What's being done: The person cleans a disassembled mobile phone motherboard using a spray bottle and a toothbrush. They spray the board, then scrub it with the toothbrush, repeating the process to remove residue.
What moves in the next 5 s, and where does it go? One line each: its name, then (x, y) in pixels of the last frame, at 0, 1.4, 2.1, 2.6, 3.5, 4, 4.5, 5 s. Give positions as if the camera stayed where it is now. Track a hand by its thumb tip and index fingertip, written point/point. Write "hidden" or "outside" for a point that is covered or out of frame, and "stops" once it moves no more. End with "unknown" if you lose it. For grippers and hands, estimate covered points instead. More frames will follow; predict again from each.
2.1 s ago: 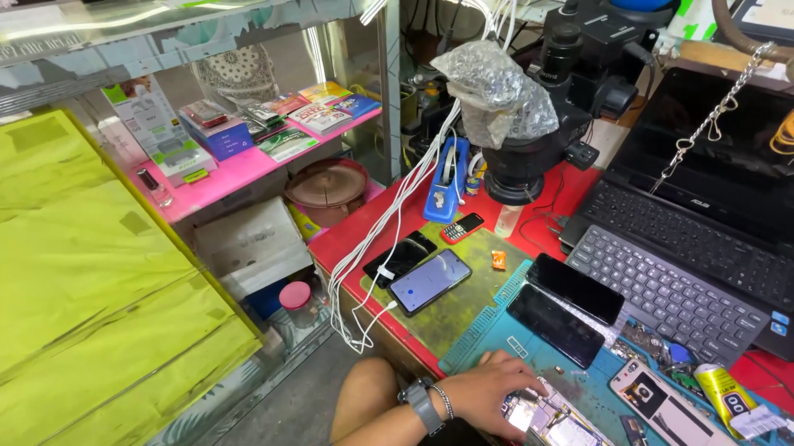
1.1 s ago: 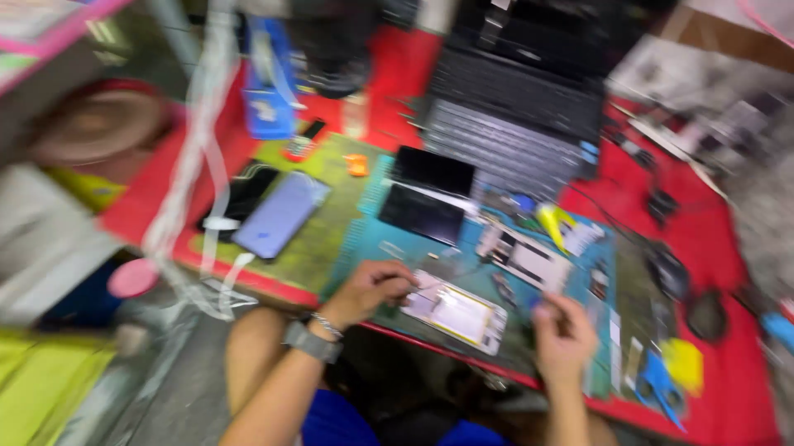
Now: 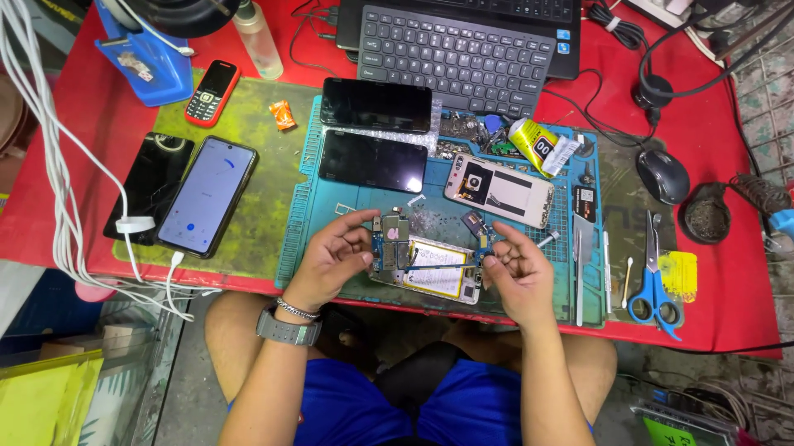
blue phone motherboard: (419, 254) (422, 250) (424, 241) (423, 237) (426, 237) (429, 226) (429, 231) (436, 223)
left hand: (371, 256)/(375, 210) (371, 247)/(377, 238) (375, 250)/(377, 223) (371, 246)/(369, 215) (379, 248)/(377, 219) (385, 248)/(378, 236) (380, 251)/(375, 247) (382, 242)/(377, 242)
right hand: (489, 259)/(498, 226) (485, 260)/(489, 252) (490, 261)/(490, 238) (485, 261)/(497, 232) (484, 260)/(489, 238) stops

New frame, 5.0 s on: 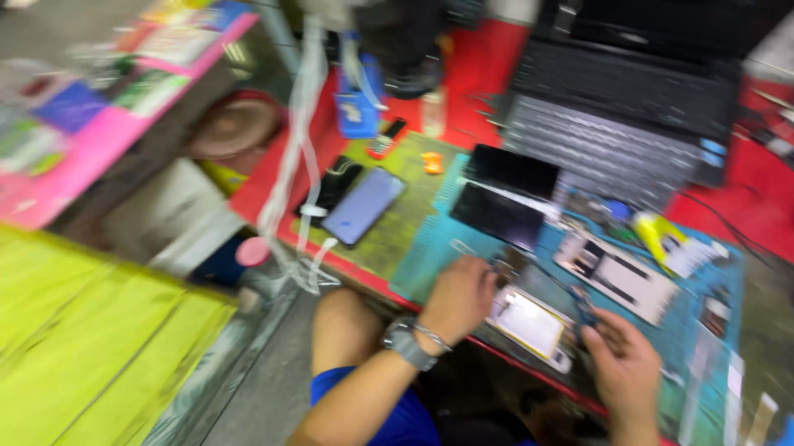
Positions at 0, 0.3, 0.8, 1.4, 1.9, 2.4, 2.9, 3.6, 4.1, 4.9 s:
blue phone motherboard: (543, 280) (538, 274) (541, 279) (543, 276) (542, 280) (547, 286) (548, 290) (546, 303) (565, 293) (612, 276)
left hand: (491, 279)/(486, 278) (494, 278)/(486, 277) (492, 280)/(487, 282) (458, 277)/(460, 263) (463, 269)/(465, 253) (499, 306)/(503, 258) (499, 309)/(502, 261) (508, 296)/(508, 283) (505, 297)/(499, 257) (508, 348)/(525, 299)
right hand: (585, 332)/(593, 311) (585, 326)/(596, 308) (588, 324)/(600, 306) (592, 328)/(603, 308) (592, 329)/(604, 309) (599, 334)/(609, 308) (597, 335)/(606, 309) (616, 335)/(594, 320) (623, 335)/(618, 332) (663, 339)/(657, 339)

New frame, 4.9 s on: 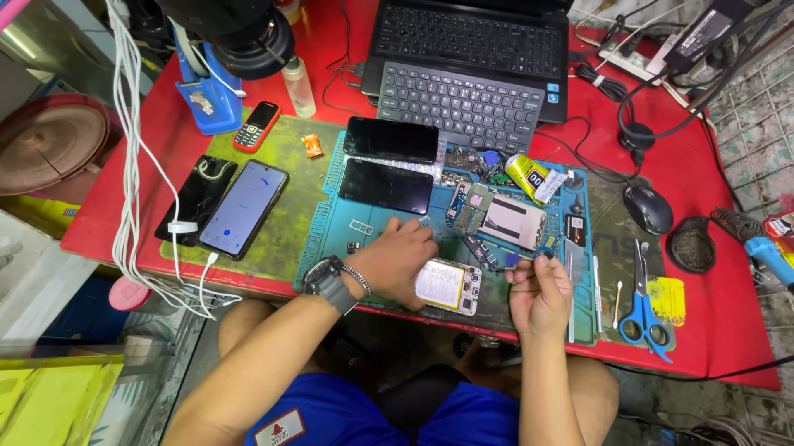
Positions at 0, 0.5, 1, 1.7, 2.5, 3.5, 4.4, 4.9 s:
blue phone motherboard: (494, 217) (473, 235) (452, 254) (441, 256) (432, 276) stops
white phone frame with battery: (440, 285) (309, 230) (302, 245) stops
left hand: (420, 308)/(426, 258) (330, 260)/(283, 235) (353, 257)/(345, 239) (397, 248)/(401, 239) (393, 276)/(396, 261) (409, 291)/(404, 258) (408, 293)/(402, 262) (403, 297)/(401, 264)
right hand: (542, 260)/(538, 262) (526, 266)/(526, 267) (506, 270)/(503, 266) (504, 269)/(502, 254) (485, 271)/(481, 259) (530, 274)/(523, 260) (509, 277)/(509, 261) (481, 300)/(489, 283)

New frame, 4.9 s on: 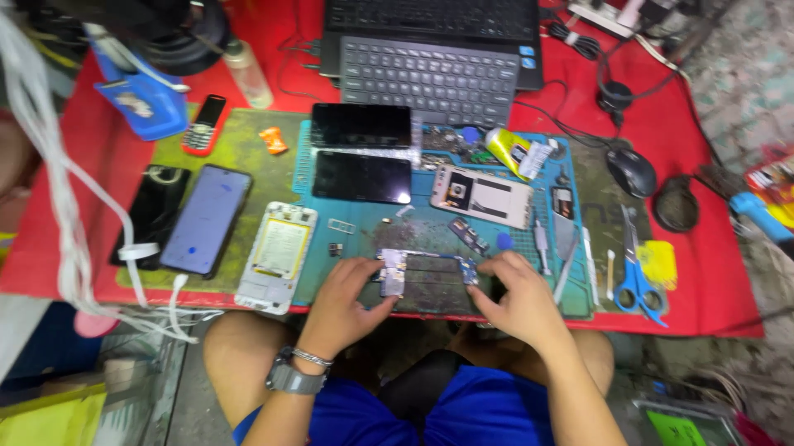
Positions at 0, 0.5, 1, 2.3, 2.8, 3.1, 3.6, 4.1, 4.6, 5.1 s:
clear spray bottle: (248, 76) (248, 76) (244, 71) (422, 276) (404, 275) (393, 281) (413, 296) (409, 272) (429, 265) (480, 276)
left hand: (391, 298)/(385, 264) (347, 240)/(334, 217) (261, 63)/(236, 52) (387, 309)/(371, 263) (379, 303)/(363, 265) (377, 300)/(363, 269) (376, 297)/(366, 270) stops
right hand: (472, 289)/(479, 271) (479, 283)/(483, 272) (491, 272)/(486, 280) (418, 303)/(408, 249) (406, 296)/(395, 253) (404, 300)/(389, 258) (420, 318)/(403, 278) (418, 292)/(405, 251) (435, 288)/(428, 247) (483, 300)/(474, 257)

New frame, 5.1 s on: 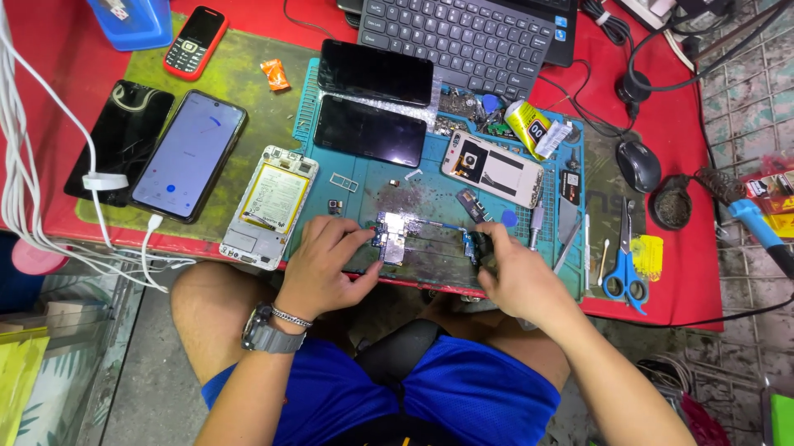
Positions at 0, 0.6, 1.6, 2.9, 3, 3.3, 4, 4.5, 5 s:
clear spray bottle: (484, 250) (492, 258) (449, 234) (397, 287) (409, 276) (251, 78) (241, 66) stops
left hand: (378, 259)/(373, 235) (379, 260)/(374, 236) (379, 260)/(375, 236) (419, 310)/(413, 279) (394, 275)/(386, 239) (259, 83)/(241, 70) (320, 195)/(292, 136) (360, 167)/(350, 121) outside
right hand: (484, 274)/(479, 230) (490, 287)/(487, 243) (449, 262)/(443, 215) (400, 318)/(422, 231) (404, 315)/(447, 233) (490, 322)/(519, 279) (605, 293)/(610, 278) (599, 257)/(605, 247) (591, 256)/(598, 248)

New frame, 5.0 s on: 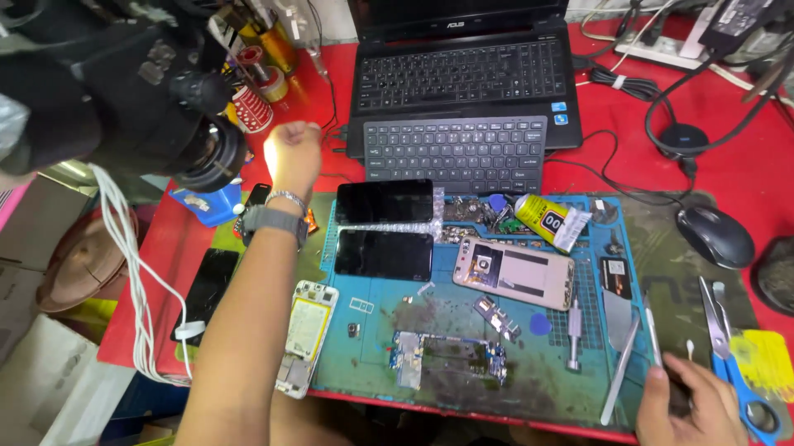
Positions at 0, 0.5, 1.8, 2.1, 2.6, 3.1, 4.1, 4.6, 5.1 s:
white toothbrush: hidden hidden (458, 150) (497, 412) (473, 409) (428, 383) (421, 361) (414, 385) (435, 358)
left hand: (310, 128)/(313, 129) (228, 80)/(210, 93) (430, 180)/(446, 185) (488, 412)/(442, 410) (403, 398)/(395, 333) (408, 390)/(401, 332) stops
right hand: (660, 366)/(670, 355) (709, 295)/(718, 287) (678, 370)/(681, 357) (535, 442)/(534, 394) outside/(492, 418) (470, 420)/(443, 403) (460, 385)/(435, 378) (464, 397)/(437, 392) (481, 400)/(448, 390)

